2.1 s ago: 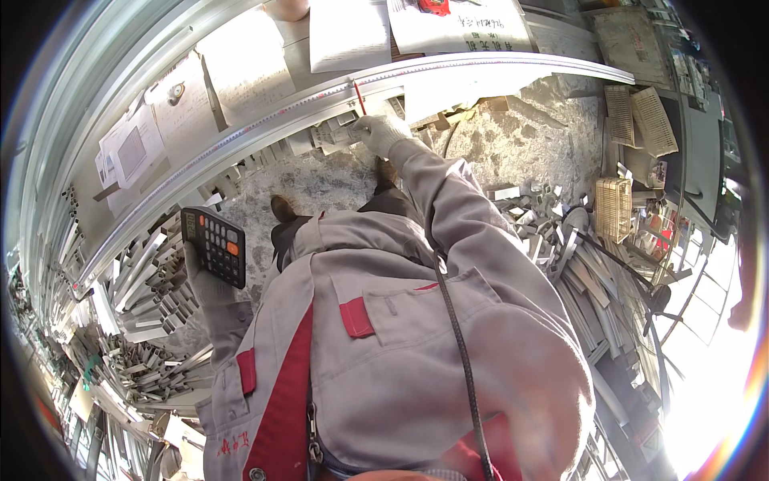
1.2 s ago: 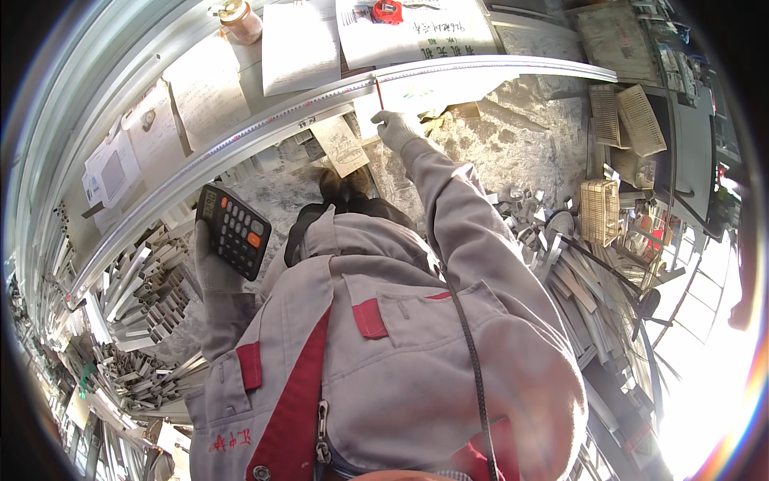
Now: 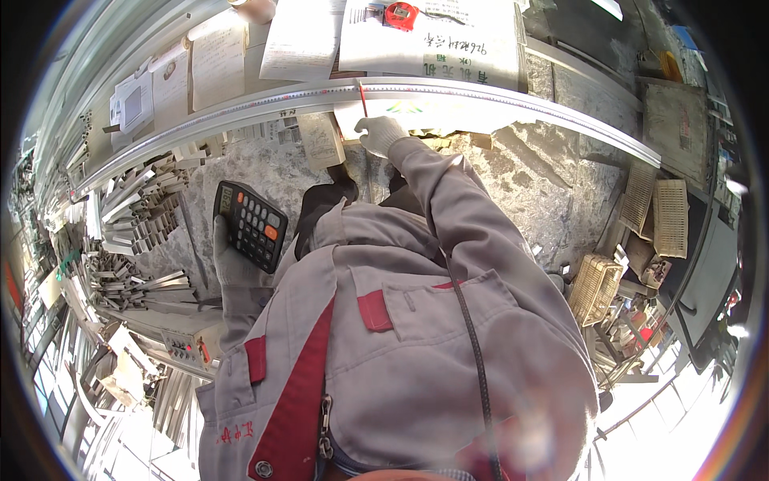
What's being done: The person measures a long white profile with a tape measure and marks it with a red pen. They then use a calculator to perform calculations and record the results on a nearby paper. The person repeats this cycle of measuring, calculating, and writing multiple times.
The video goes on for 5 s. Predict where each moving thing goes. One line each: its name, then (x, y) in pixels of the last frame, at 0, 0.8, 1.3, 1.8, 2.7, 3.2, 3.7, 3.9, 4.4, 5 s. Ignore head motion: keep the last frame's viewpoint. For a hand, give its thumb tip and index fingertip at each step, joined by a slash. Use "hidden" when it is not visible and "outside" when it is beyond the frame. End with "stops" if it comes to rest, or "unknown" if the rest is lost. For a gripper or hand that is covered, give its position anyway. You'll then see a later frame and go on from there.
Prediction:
black calculator: (251, 225) (255, 214) hidden hidden hidden (256, 204) stops
right hand: (364, 137)/(359, 131) (372, 137)/(366, 129) (372, 138)/(365, 130) (374, 141)/(367, 133) (370, 144)/(363, 133) (373, 146)/(367, 136) (373, 145)/(368, 136) (373, 143)/(367, 135) (375, 143)/(368, 134) (380, 153)/(370, 135)

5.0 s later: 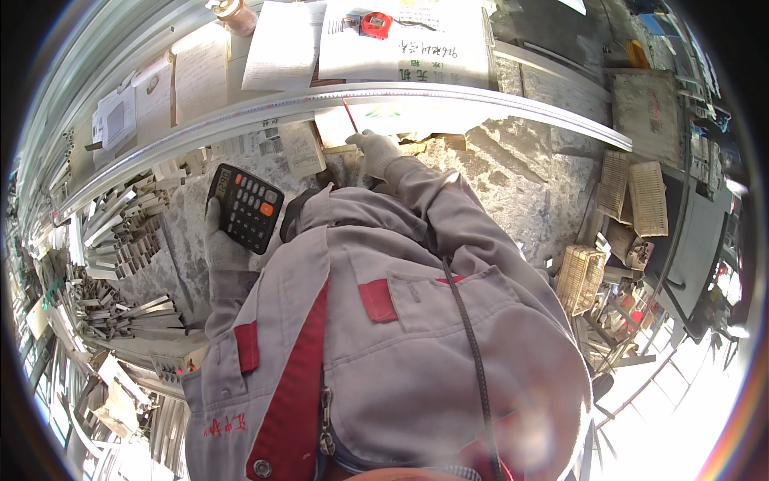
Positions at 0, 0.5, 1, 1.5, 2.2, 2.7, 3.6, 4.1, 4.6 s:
black calculator: (246, 208) (246, 201) (248, 192) (245, 187) (251, 197) (262, 206) (278, 218) (282, 218) (286, 219)
red pencil: (351, 118) (352, 127) (358, 135) (366, 141) (378, 149) (389, 122) (382, 98) (384, 99) (377, 99)
left hand: (211, 202)/(230, 188) (213, 194)/(231, 181) (215, 183)/(236, 170) (217, 178)/(238, 167) (217, 188)/(237, 173) (228, 197)/(245, 186) (247, 207)/(261, 199) (252, 205)/(265, 199) (257, 207)/(267, 201)
right hand: (361, 157)/(350, 141) (362, 164)/(347, 148) (356, 160)/(351, 148) (350, 165)/(352, 161) (363, 148)/(363, 143) (373, 118)/(372, 117) (368, 95)/(366, 91) (370, 94)/(366, 90) (363, 96)/(360, 92)

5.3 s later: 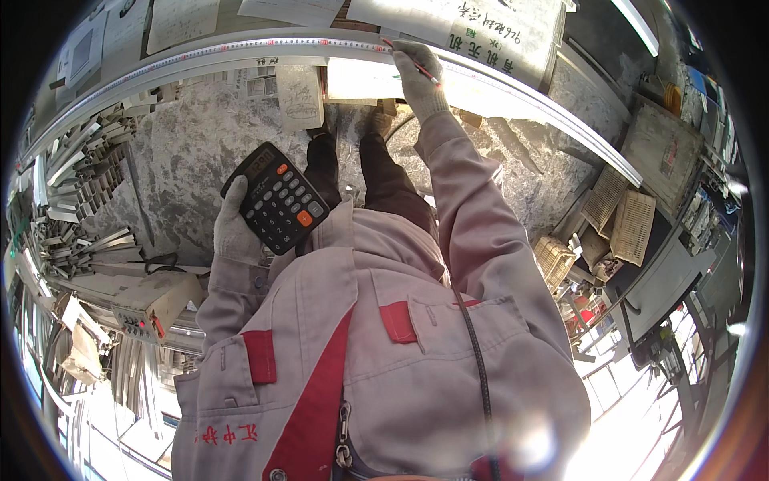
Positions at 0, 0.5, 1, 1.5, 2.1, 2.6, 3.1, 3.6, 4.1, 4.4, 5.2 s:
black calculator: (276, 197) (275, 196) (276, 193) (276, 192) (276, 191) (285, 182) (291, 173) (298, 168) (286, 161) (271, 145) (260, 137)
red pencil: (413, 63) (414, 61) (414, 60) (414, 60) (428, 64) (436, 144) (566, 249) (582, 438) (590, 375) (537, 189) hidden
left hand: (242, 180)/(258, 169) (241, 177)/(256, 168) (240, 177)/(258, 167) (242, 176)/(258, 166) (241, 174)/(258, 163) (247, 164)/(265, 154) (253, 151)/(272, 140) (253, 152)/(272, 138) (240, 148)/(262, 128) (227, 131)/(250, 112) (222, 114)/(254, 99)
right hand: (395, 54)/(394, 47) (398, 52)/(396, 46) (397, 52)/(396, 46) (397, 52)/(396, 45) (411, 56)/(411, 46) (419, 133)/(413, 132) (561, 225)/(557, 195) (578, 451)/(589, 433) (584, 351)/(602, 361) (528, 169)/(526, 159) (477, 224)/(475, 227)

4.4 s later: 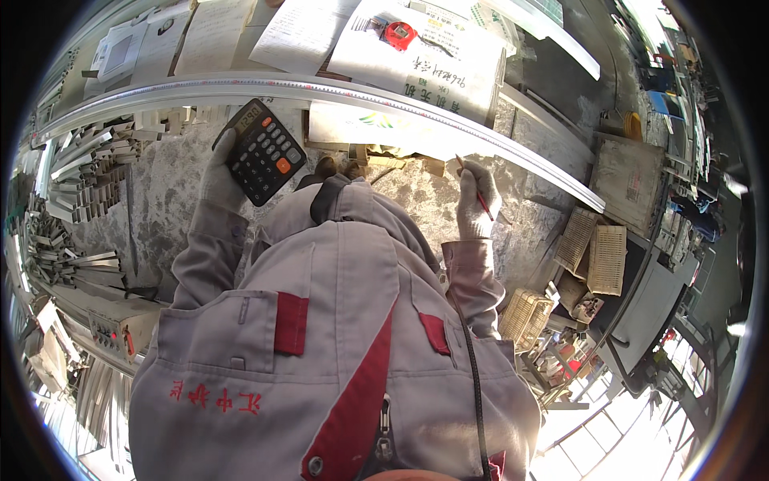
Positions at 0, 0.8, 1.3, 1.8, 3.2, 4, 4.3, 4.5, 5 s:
black calculator: (260, 150) (253, 146) (256, 145) (286, 144) (312, 145) (331, 151) (337, 148) (342, 148) (348, 148)
red pencil: (478, 192) hidden hidden hidden (483, 235) (401, 188) (391, 186) (385, 186) (384, 186)
left hand: (230, 131)/(249, 123) (229, 120)/(253, 118) (225, 120)/(254, 114) (252, 116)/(281, 112) (282, 112)/(309, 114) (315, 109)/(344, 121) (327, 107)/(357, 120) (330, 110)/(361, 123) (334, 110)/(361, 125)
right hand: (467, 175)/(466, 168) (439, 255)/(438, 258) (447, 240)/(448, 243) (458, 241)/(457, 242) (472, 219)/(469, 214) (381, 180)/(382, 162) (377, 184)/(373, 168) (377, 182)/(368, 168) (375, 177)/(369, 166)

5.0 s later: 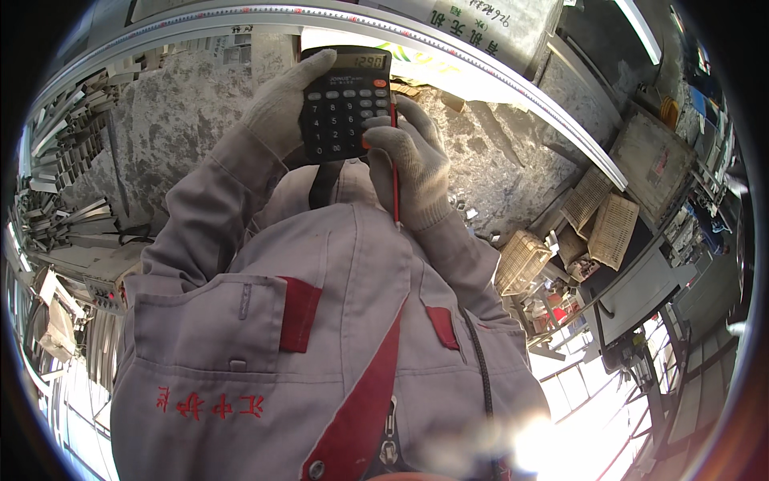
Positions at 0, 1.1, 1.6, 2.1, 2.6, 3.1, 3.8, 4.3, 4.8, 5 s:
black calculator: (347, 102) (345, 80) (343, 79) (346, 79) (346, 86) (346, 96) (353, 100) (351, 104) (343, 116) (340, 120)
red pencil: (394, 162) (364, 161) (386, 161) (391, 160) (427, 160) (492, 142) (490, 68) (445, 35) (436, 27) (440, 29)
left hand: (328, 51)/(368, 69) (327, 33)/(356, 46) (322, 34)/(347, 43) (327, 33)/(348, 42) (324, 38)/(357, 50) (332, 52)/(346, 58) (334, 59)/(346, 64) (335, 65)/(346, 71) (329, 81)/(345, 90) (324, 84)/(339, 93)
right hand: (382, 145)/(375, 137) (340, 161)/(336, 150) (360, 151)/(356, 145) (370, 146)/(366, 139) (409, 130)/(402, 127) (465, 106)/(461, 88) (447, 51)/(450, 47) (411, 28)/(408, 24) (397, 20)/(396, 21) (398, 20)/(398, 20)

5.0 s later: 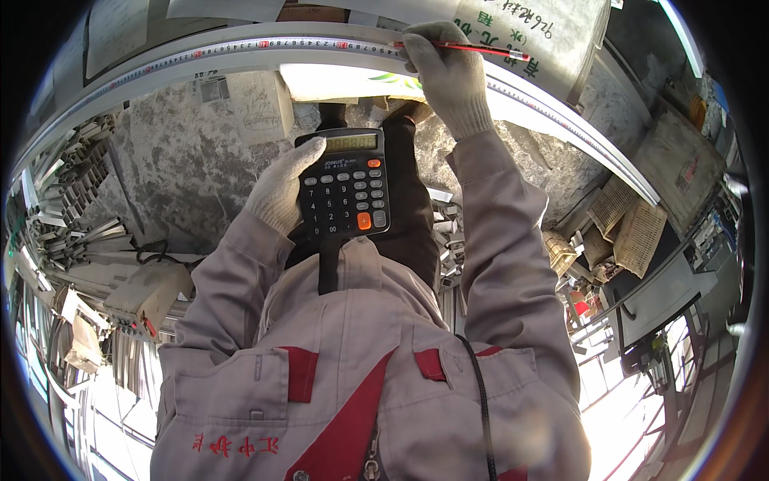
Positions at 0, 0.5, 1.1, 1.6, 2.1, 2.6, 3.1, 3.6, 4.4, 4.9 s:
black calculator: (342, 183) (338, 189) (338, 189) (340, 189) (341, 189) (340, 188) (337, 185) (334, 175) (337, 164) (330, 164)
red pencil: (466, 49) (466, 52) (464, 54) (461, 53) (460, 55) (460, 55) (475, 59) (519, 84) (496, 69) (495, 68)
left hand: (316, 140)/(339, 143) (315, 148)/(339, 152) (316, 150)/(334, 152) (317, 150)/(333, 152) (316, 149)/(337, 151) (314, 150)/(335, 152) (310, 147)/(333, 149) (305, 136)/(330, 135) (303, 117)/(326, 117) (292, 117)/(319, 118)
right hand: (408, 39)/(407, 36) (409, 42)/(410, 39) (409, 42)/(408, 40) (407, 43)/(407, 41) (405, 45)/(406, 42) (407, 44)/(408, 40) (434, 30)/(424, 20) (518, 49)/(514, 41) (496, 51)/(502, 41) (499, 48)/(502, 41)

